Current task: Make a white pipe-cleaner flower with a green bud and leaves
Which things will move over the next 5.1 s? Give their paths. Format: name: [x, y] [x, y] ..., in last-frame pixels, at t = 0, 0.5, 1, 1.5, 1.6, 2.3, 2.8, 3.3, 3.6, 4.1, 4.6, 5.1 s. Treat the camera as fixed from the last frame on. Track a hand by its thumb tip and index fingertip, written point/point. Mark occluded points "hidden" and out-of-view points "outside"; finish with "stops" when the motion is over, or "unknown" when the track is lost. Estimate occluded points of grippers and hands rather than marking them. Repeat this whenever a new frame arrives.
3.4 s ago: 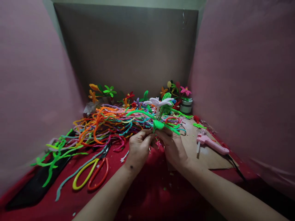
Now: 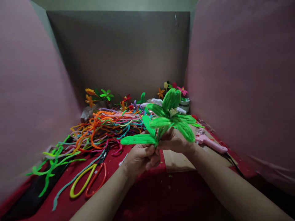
white pipe-cleaner flower with green bud and leaves: [162, 123] [160, 119] [162, 117] [160, 119] [159, 119] [160, 121] [158, 119] [154, 119] [151, 118] [151, 118] [153, 118] [147, 116]
left hand: [154, 147]/[157, 155] [159, 144]/[162, 154] [156, 141]/[160, 147] [155, 141]/[156, 148] [154, 140]/[155, 147] [155, 142]/[157, 150] [158, 139]/[161, 146] [153, 139]/[153, 148] [150, 137]/[151, 148] [153, 141]/[154, 148] [153, 140]/[156, 150] [147, 135]/[149, 143]
right hand: [156, 148]/[153, 148] [155, 142]/[158, 148] [156, 138]/[157, 143] [153, 137]/[155, 143] [153, 137]/[154, 142] [155, 142]/[153, 141] [156, 137]/[158, 147] [152, 134]/[151, 145] [150, 142]/[151, 147] [154, 137]/[154, 138] [154, 135]/[155, 145] [147, 132]/[149, 138]

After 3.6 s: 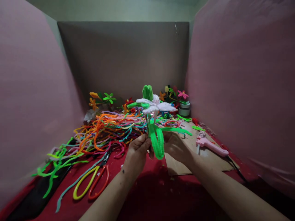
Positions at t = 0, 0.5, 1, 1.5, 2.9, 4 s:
white pipe-cleaner flower with green bud and leaves: [153, 120] [154, 121] [156, 121] [150, 119] [160, 121] [155, 118]
left hand: [152, 139]/[153, 150] [156, 143]/[157, 149] [156, 142]/[159, 152] [150, 138]/[151, 145] [155, 139]/[156, 138] [153, 139]/[153, 143]
right hand: [153, 144]/[154, 149] [157, 139]/[157, 140] [156, 137]/[157, 147] [150, 134]/[152, 140] [154, 137]/[155, 138] [153, 135]/[153, 137]

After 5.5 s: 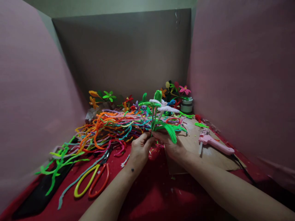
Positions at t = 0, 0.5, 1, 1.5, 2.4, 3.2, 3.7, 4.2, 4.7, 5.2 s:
left hand: [156, 138]/[157, 138] [154, 136]/[154, 142] [151, 148]/[152, 151] [156, 138]/[157, 147] [155, 139]/[157, 145] [153, 139]/[155, 147] [155, 140]/[156, 147] [156, 142]/[156, 148] [151, 136]/[155, 146] [153, 139]/[154, 148]
right hand: [154, 133]/[151, 134] [152, 134]/[154, 142] [153, 143]/[154, 148] unknown

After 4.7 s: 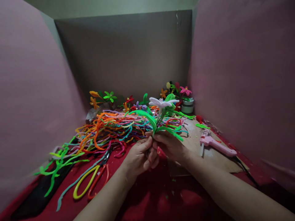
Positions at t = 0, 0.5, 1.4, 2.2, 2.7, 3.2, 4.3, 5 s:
left hand: [152, 137]/[156, 147] [154, 140]/[155, 149] [154, 142]/[155, 151] [157, 141]/[157, 150] [155, 144]/[155, 154] [154, 143]/[154, 152] [155, 143]/[154, 148] [149, 146]/[151, 154]
right hand: [154, 137]/[148, 139] [154, 134]/[147, 136] [156, 135]/[151, 144] stops

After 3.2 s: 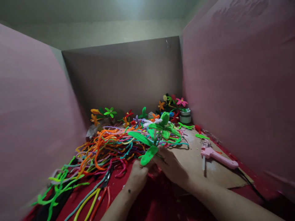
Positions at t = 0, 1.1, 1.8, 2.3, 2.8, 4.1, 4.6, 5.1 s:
white pipe-cleaner flower with green bud and leaves: [157, 136] [161, 136] [163, 137] [164, 133] [162, 135] [177, 139] [180, 140] [179, 141]
scissors with yellow and red handles: [98, 196] [98, 196] [98, 196] [98, 196] [98, 196] [98, 196] [98, 204] [102, 210]
left hand: [155, 160]/[157, 170] [156, 160]/[156, 166] [150, 165]/[153, 175] [155, 159]/[156, 168] [155, 158]/[158, 166] [161, 165]/[163, 168] [98, 205]/[99, 202] [104, 210]/[108, 194]

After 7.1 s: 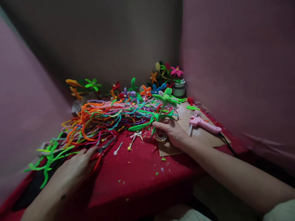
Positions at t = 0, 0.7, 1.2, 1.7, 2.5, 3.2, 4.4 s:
white pipe-cleaner flower with green bud and leaves: [162, 109] [160, 106] [130, 100] [135, 106] [142, 109] [136, 106] [145, 104]
scissors with yellow and red handles: [98, 155] [90, 162] stops
small perforated thread spool: [161, 136] [159, 136] [157, 136] [155, 130] [154, 129] [161, 127] hidden
left hand: [95, 156]/[99, 152] [150, 127]/[150, 129] [139, 122]/[137, 120] [142, 123]/[142, 124] [148, 126]/[141, 133] [140, 120]/[142, 127] [144, 126]/[147, 128]
right hand: [153, 123]/[155, 125] [153, 123]/[153, 128] [158, 138]/[153, 136] [159, 134]/[154, 128] [160, 138]/[152, 135] [163, 135]/[159, 133] [139, 122]/[136, 125]

